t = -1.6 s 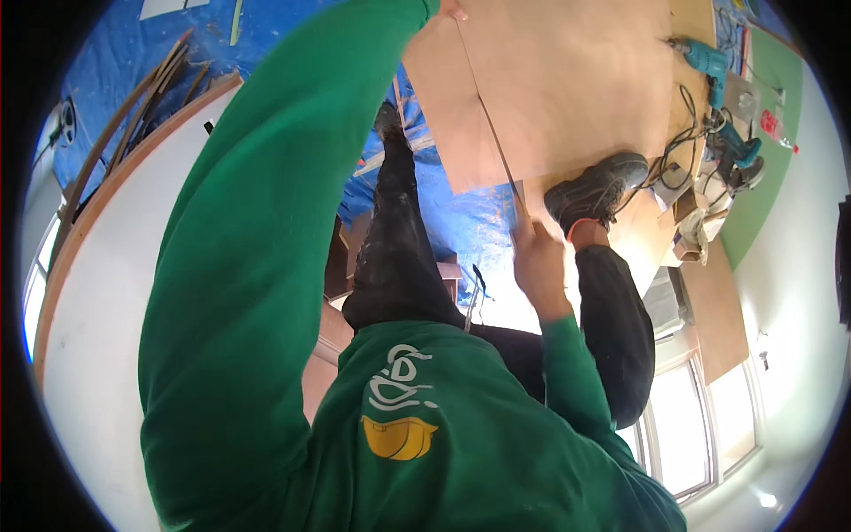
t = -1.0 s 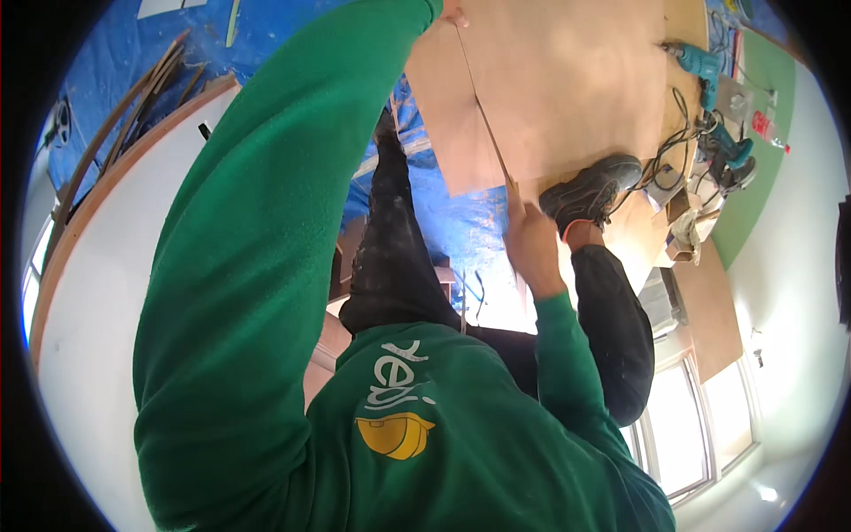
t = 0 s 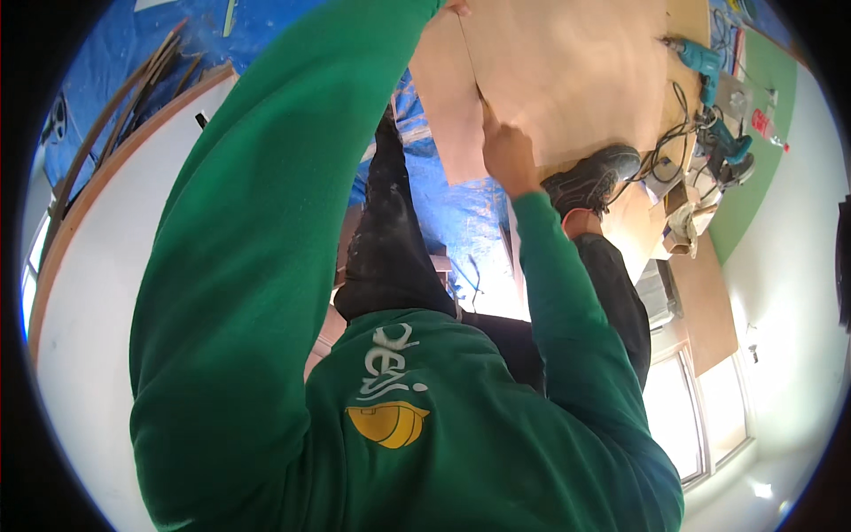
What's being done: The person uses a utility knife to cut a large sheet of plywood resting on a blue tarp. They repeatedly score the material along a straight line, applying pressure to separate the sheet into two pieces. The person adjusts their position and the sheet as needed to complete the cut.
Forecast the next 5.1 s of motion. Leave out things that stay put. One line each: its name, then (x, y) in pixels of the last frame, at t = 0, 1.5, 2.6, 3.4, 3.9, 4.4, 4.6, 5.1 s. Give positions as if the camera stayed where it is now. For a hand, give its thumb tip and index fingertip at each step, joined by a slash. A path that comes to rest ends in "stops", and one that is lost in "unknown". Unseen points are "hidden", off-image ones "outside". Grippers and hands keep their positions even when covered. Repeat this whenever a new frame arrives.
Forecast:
hand saw with wooden handle: (484, 105) (490, 126) (495, 135) (490, 140) (486, 120) (487, 123) (503, 168) (493, 148)
right hand: (487, 131)/(490, 113) (493, 150)/(499, 134) (495, 168)/(499, 148) (494, 170)/(497, 158) (485, 142)/(485, 126) (488, 135)/(489, 121) (512, 212)/(511, 193) (499, 179)/(499, 158)

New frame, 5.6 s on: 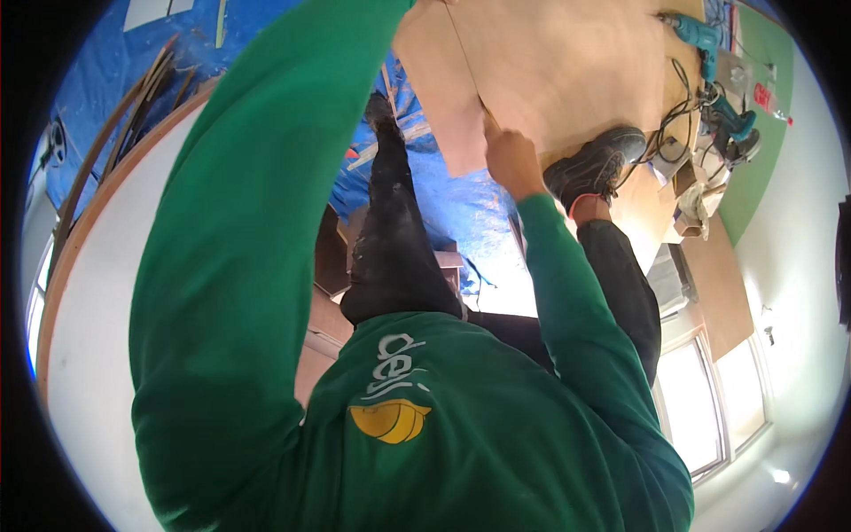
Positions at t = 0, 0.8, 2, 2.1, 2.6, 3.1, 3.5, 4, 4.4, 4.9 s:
hand saw with wooden handle: (485, 112) (482, 110) (515, 186) (498, 138) (512, 174) (515, 189) (496, 145) (489, 128) (490, 131) (508, 174)
right hand: (490, 137)/(489, 120) (481, 124)/(491, 136) (527, 234)/(526, 213) (502, 166)/(501, 148) (522, 223)/(521, 199) (529, 241)/(527, 220) (506, 182)/(503, 159) (495, 156)/(496, 138) (490, 157)/(492, 135) (519, 219)/(517, 196)

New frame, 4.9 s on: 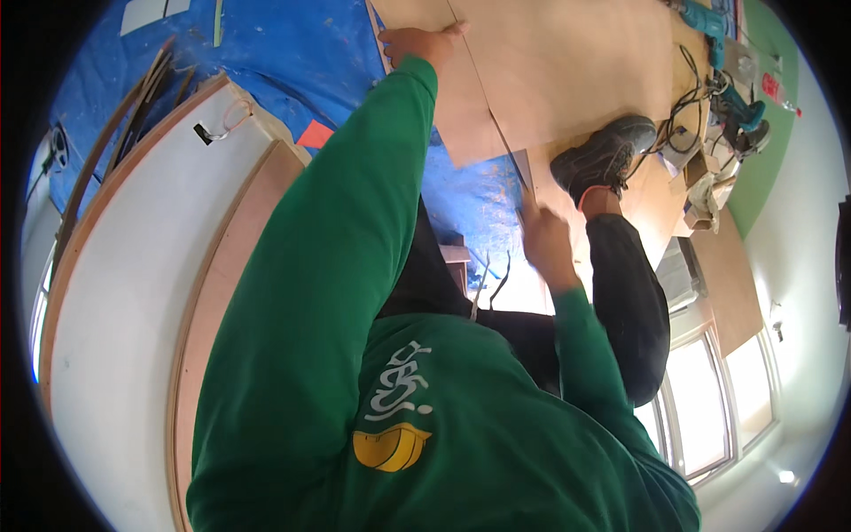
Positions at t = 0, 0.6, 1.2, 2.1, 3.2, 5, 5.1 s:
hand saw with wooden handle: (515, 165) (507, 148) (499, 129) (497, 107) (457, 218) hidden hidden
left hand: (460, 25)/(383, 41) (464, 28)/(382, 38) (471, 30)/(392, 40) (388, 132)/(367, 140) (310, 194)/(307, 207) (129, 68)/(136, 74) (125, 59)/(128, 56)
right hand: (526, 212)/(524, 189) (510, 182)/(512, 166) (504, 155)/(507, 141) (499, 114)/(517, 121) unknown

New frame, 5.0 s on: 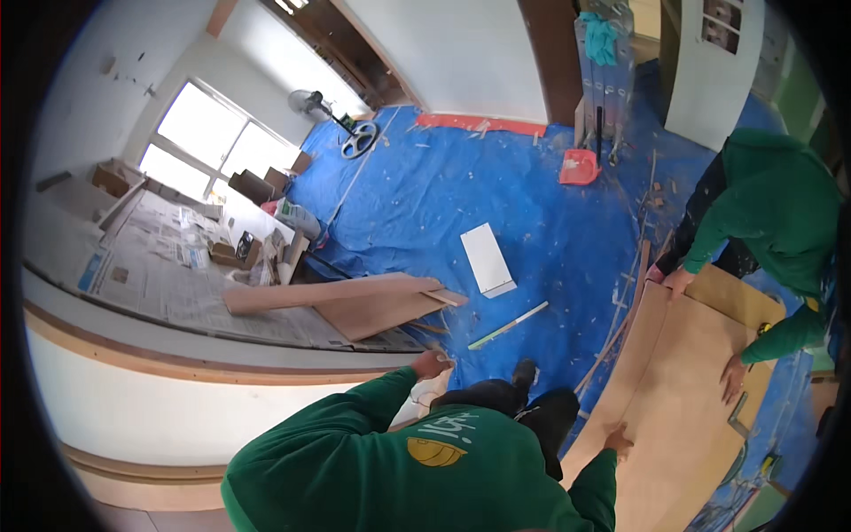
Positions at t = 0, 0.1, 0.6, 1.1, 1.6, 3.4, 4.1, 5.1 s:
left hand: (447, 369)/(441, 365) (451, 350)/(451, 343) (505, 286)/(496, 293) (504, 228)/(502, 234) (599, 105)/(595, 109) (757, 117)/(756, 121) (788, 115)/(788, 115) (813, 137)/(812, 140)
right hand: (618, 428)/(628, 449) (610, 417)/(630, 437) (605, 441)/(606, 458) (606, 320)/(603, 333) (698, 175)/(701, 186) (824, 201)/(823, 205) (821, 216)/(821, 222) unknown

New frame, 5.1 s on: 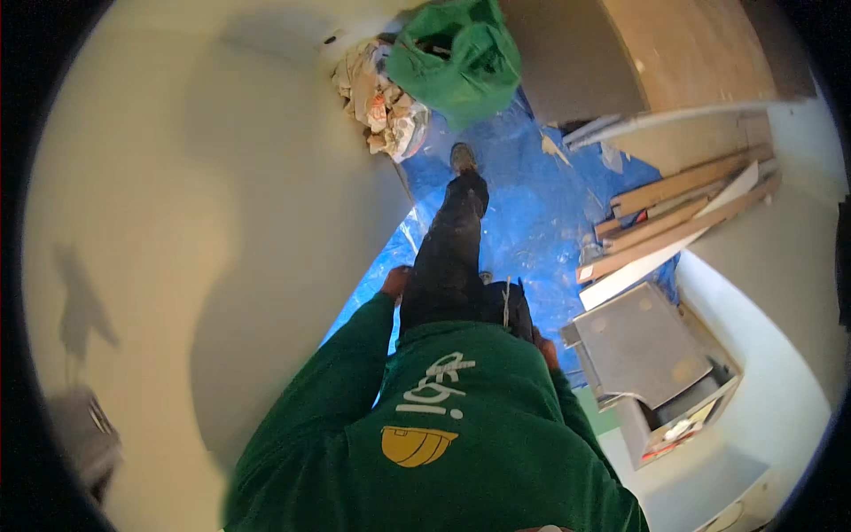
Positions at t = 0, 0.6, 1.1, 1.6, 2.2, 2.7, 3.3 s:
left hand: (412, 272)/(414, 273) (421, 286)/(427, 287) (478, 300)/(462, 288) (461, 383)/(456, 374) (463, 411)/(474, 402) (408, 441)/(416, 431) (373, 456)/(380, 453)
right hand: (535, 330)/(535, 337) (559, 259)/(557, 261) (592, 232)/(592, 229) (510, 227)/(514, 214) (368, 335)/(370, 326) (304, 384)/(302, 378) (244, 445)/(239, 443)

